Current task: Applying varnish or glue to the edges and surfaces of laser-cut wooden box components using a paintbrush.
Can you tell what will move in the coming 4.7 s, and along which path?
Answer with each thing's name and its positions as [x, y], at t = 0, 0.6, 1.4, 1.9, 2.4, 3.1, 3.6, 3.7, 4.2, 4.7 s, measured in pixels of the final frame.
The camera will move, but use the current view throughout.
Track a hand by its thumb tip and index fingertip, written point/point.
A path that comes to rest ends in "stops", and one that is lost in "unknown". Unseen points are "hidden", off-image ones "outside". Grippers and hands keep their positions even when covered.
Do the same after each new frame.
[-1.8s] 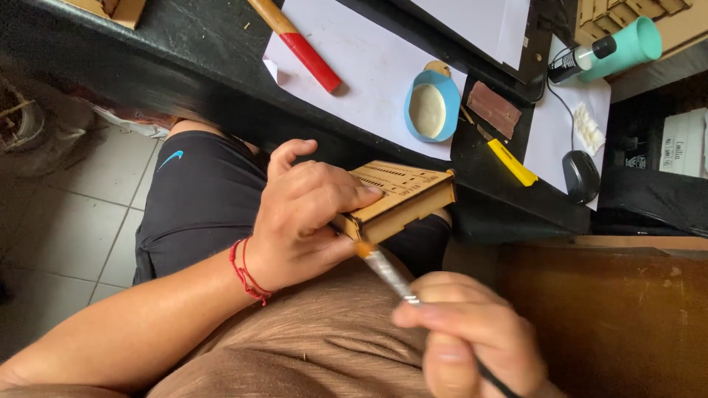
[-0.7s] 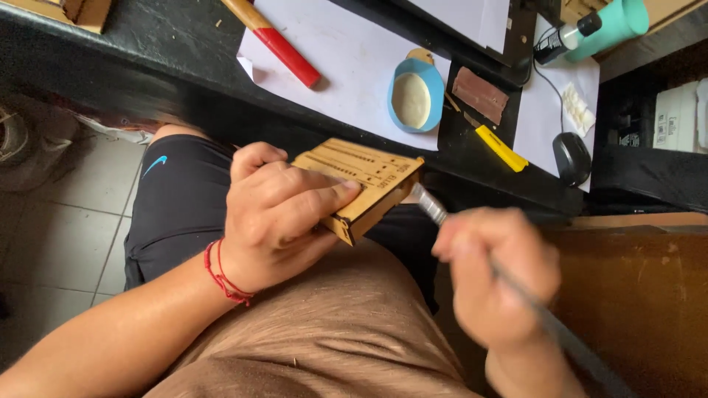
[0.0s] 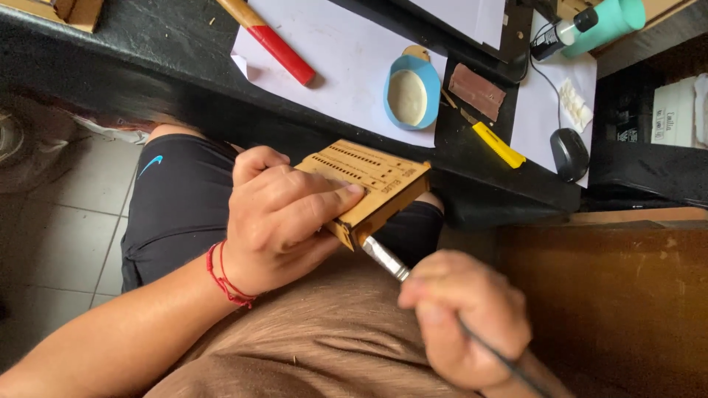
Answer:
laser-cut wooden box with hinged lid: [363, 188] [358, 190] [367, 196] [375, 202] [373, 201] [373, 203] [373, 207] [377, 206] [383, 211] [391, 212]
black-handled paintbrush: [448, 313] [504, 271] [468, 292] [521, 303] [486, 290] [468, 300] [446, 319] [482, 307] [471, 330] [441, 333]
left hand: [352, 208]/[354, 191] [343, 215]/[352, 193] [351, 218]/[355, 197] [356, 233]/[360, 207] [346, 225]/[355, 204] [358, 232]/[360, 208] [358, 231]/[360, 210] [360, 238]/[361, 210] [364, 237]/[365, 210] [358, 230]/[364, 208]
right hand: [430, 293]/[418, 284] [471, 239]/[453, 242] [446, 270]/[439, 258] [491, 272]/[463, 272] [467, 262]/[462, 247] [448, 270]/[448, 258] [452, 298]/[435, 296] [465, 289]/[446, 293] [461, 308]/[437, 293] [450, 322]/[431, 317]

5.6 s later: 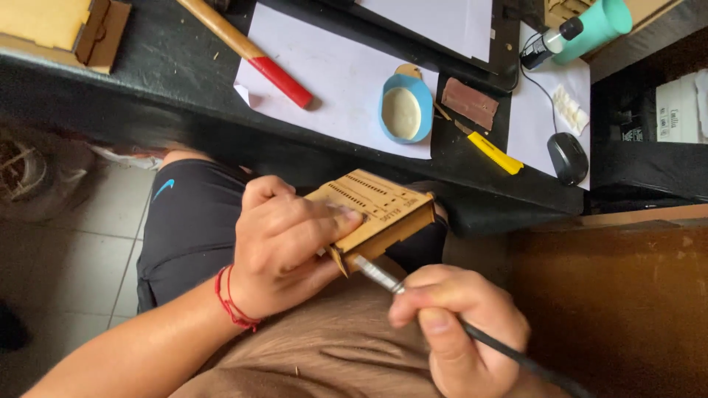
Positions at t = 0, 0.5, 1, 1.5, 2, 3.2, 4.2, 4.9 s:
laser-cut wooden box with hinged lid: [372, 214] [367, 204] [367, 229] [377, 210] [362, 207] [328, 214] [354, 169] [358, 167]
black-handled paintbrush: [459, 323] [445, 318] [499, 343] [390, 328] [458, 307] [430, 268] [458, 104] [435, 72]
left hand: [352, 245]/[354, 219] [358, 231]/[348, 193] [355, 255]/[350, 206] [352, 231]/[359, 213] [346, 230]/[358, 214] [296, 190]/[316, 171] [351, 125]/[374, 128] [347, 118]/[374, 125]
right hand: [435, 309]/[407, 298] [463, 303]/[457, 328] [473, 358]/[487, 369] [393, 322]/[387, 327] [442, 281]/[438, 269] [403, 269]/[409, 248] [420, 99]/[420, 98] [412, 93]/[411, 106]

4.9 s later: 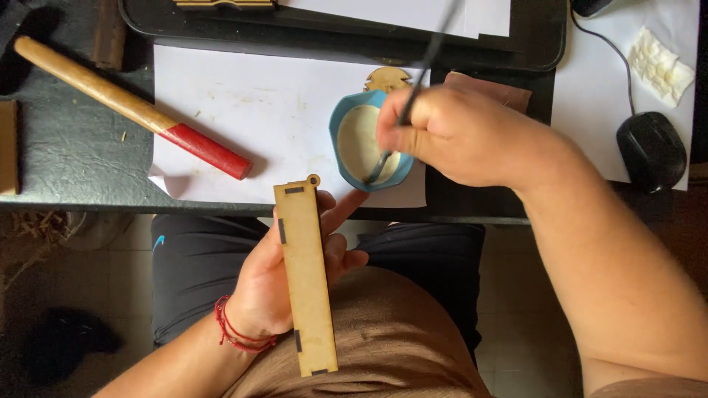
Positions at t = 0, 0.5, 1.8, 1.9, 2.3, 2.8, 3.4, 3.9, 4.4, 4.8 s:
laser-cut wooden box with hinged lid: [306, 276] [306, 270] [308, 264] [304, 266] [319, 295] [319, 332] [326, 377] [320, 375] [313, 390] outside
black-handled paintbrush: [414, 94] [448, 98] [481, 116] [500, 129] [453, 323] outside outside outside outside outside
left hand: [283, 210]/[328, 201] [263, 202]/[320, 179] [268, 200]/[327, 177] [264, 201]/[324, 178] [283, 231]/[333, 226] [282, 272]/[326, 266] [293, 315]/[338, 308] [291, 316]/[329, 311] [290, 331]/[336, 322] [292, 336]/[333, 329]
right hand: [381, 135]/[387, 145] [389, 141]/[399, 139] [437, 121]/[439, 127] [484, 123]/[481, 132] [458, 347]/[478, 319] outside outside outside outside outside

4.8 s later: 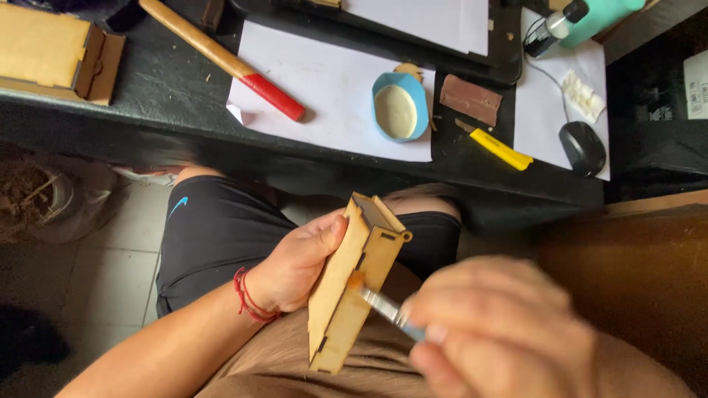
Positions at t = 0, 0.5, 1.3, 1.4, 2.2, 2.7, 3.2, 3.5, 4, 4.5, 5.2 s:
laser-cut wooden box with hinged lid: [354, 282] [360, 274] [356, 263] [357, 263] [363, 265] [362, 267] [359, 258] [364, 260] [363, 257] [345, 235] [313, 197]
black-handled paintbrush: [465, 359] [484, 329] [397, 322] [396, 320] [373, 354] [356, 376] [374, 335] [422, 331] [432, 337] [515, 305] [449, 126]
left hand: [342, 223]/[368, 232] [347, 218]/[368, 232] [338, 213]/[358, 222] [338, 214]/[358, 225] [343, 217]/[365, 225] [344, 219]/[367, 228] [337, 211]/[367, 217] [342, 214]/[364, 228] [341, 214]/[366, 225] [315, 198]/[334, 196] [292, 188]/[281, 149]
right hand: [422, 336]/[470, 338] [433, 294]/[467, 318] [398, 363]/[408, 353] [397, 367]/[410, 357] [394, 387]/[390, 370] outside/[386, 393] [390, 377]/[391, 370] [412, 361]/[397, 351] [415, 367]/[402, 361] [529, 317]/[533, 292] [431, 130]/[436, 123]

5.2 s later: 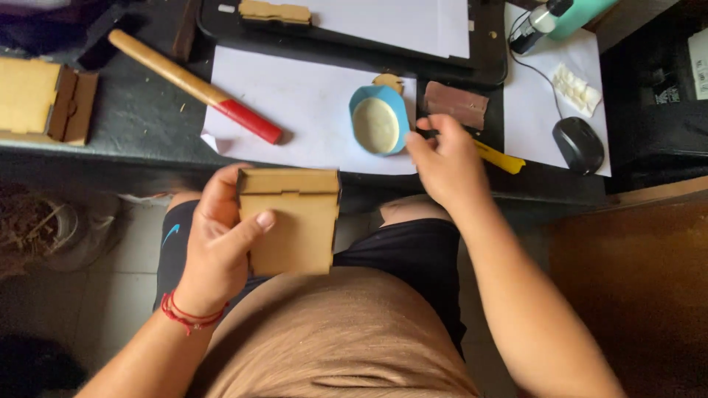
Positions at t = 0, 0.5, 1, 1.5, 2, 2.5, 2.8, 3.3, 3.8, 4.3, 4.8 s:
laser-cut wooden box with hinged lid: [290, 221] [290, 219] [303, 232] [307, 234] [318, 231] [321, 228] [321, 229] [329, 143] [323, 124] stops
black-handled paintbrush: [431, 135] [450, 168] [516, 189] [556, 240] [583, 270] [593, 282] [554, 261] [557, 251] [534, 273] [441, 281] [450, 341]
small blue plastic bowl: [378, 121] [402, 125] [422, 146] [440, 178] [452, 191] [459, 192] [446, 189] [474, 202] [461, 225] [351, 239] [328, 259]
left hand: [267, 214]/[255, 175] [267, 192]/[277, 179] [284, 206]/[294, 185] [286, 208]/[294, 192] [298, 217]/[301, 198] [304, 221]/[303, 198] [303, 224]/[301, 200] [300, 127]/[283, 134] [306, 99]/[281, 127] [269, 218]/[373, 162] [268, 203]/[373, 210]
right hand: [412, 140]/[418, 131] [455, 143]/[454, 103] [488, 160]/[493, 112] [500, 192]/[543, 142] [517, 213]/[537, 199] [522, 218]/[561, 192] [506, 205]/[555, 159] [522, 218]/[555, 177] [507, 242]/[537, 205] [406, 252]/[413, 208] [418, 342]/[410, 305]

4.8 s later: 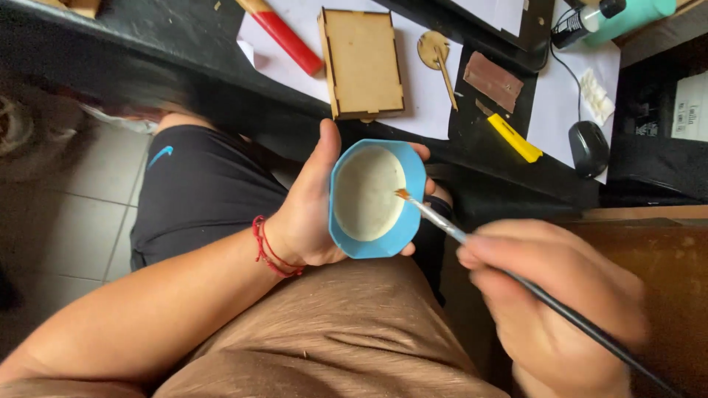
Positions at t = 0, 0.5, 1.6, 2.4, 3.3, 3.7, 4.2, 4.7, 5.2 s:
laser-cut wooden box with hinged lid: [363, 63] [363, 63] [363, 63] [363, 63] [363, 63] [363, 63] [384, 58] [428, 94] [372, 133]
black-handled paintbrush: [525, 284] [491, 269] [473, 255] [485, 225] [489, 105] [421, 93] [425, 82] [494, 155] [432, 188]
small blue plastic bowl: [376, 198] [382, 204] [388, 226] [384, 206] [347, 198] [281, 152] [189, 18] stops
left hand: [325, 124]/[428, 158] [342, 136]/[426, 167] [356, 148]/[444, 203] [327, 143]/[422, 160] [355, 169]/[367, 149] [258, 138]/[289, 90] outside [185, 35]/outside [344, 126]/[365, 90]
right hand: [497, 280]/[474, 249] [417, 242]/[413, 230] [403, 262]/[394, 260] [451, 221]/[435, 227] [441, 91]/[437, 92] [367, 106]/[409, 89] [374, 91]/[416, 73] [468, 158]/[477, 141] [402, 219]/[413, 183]

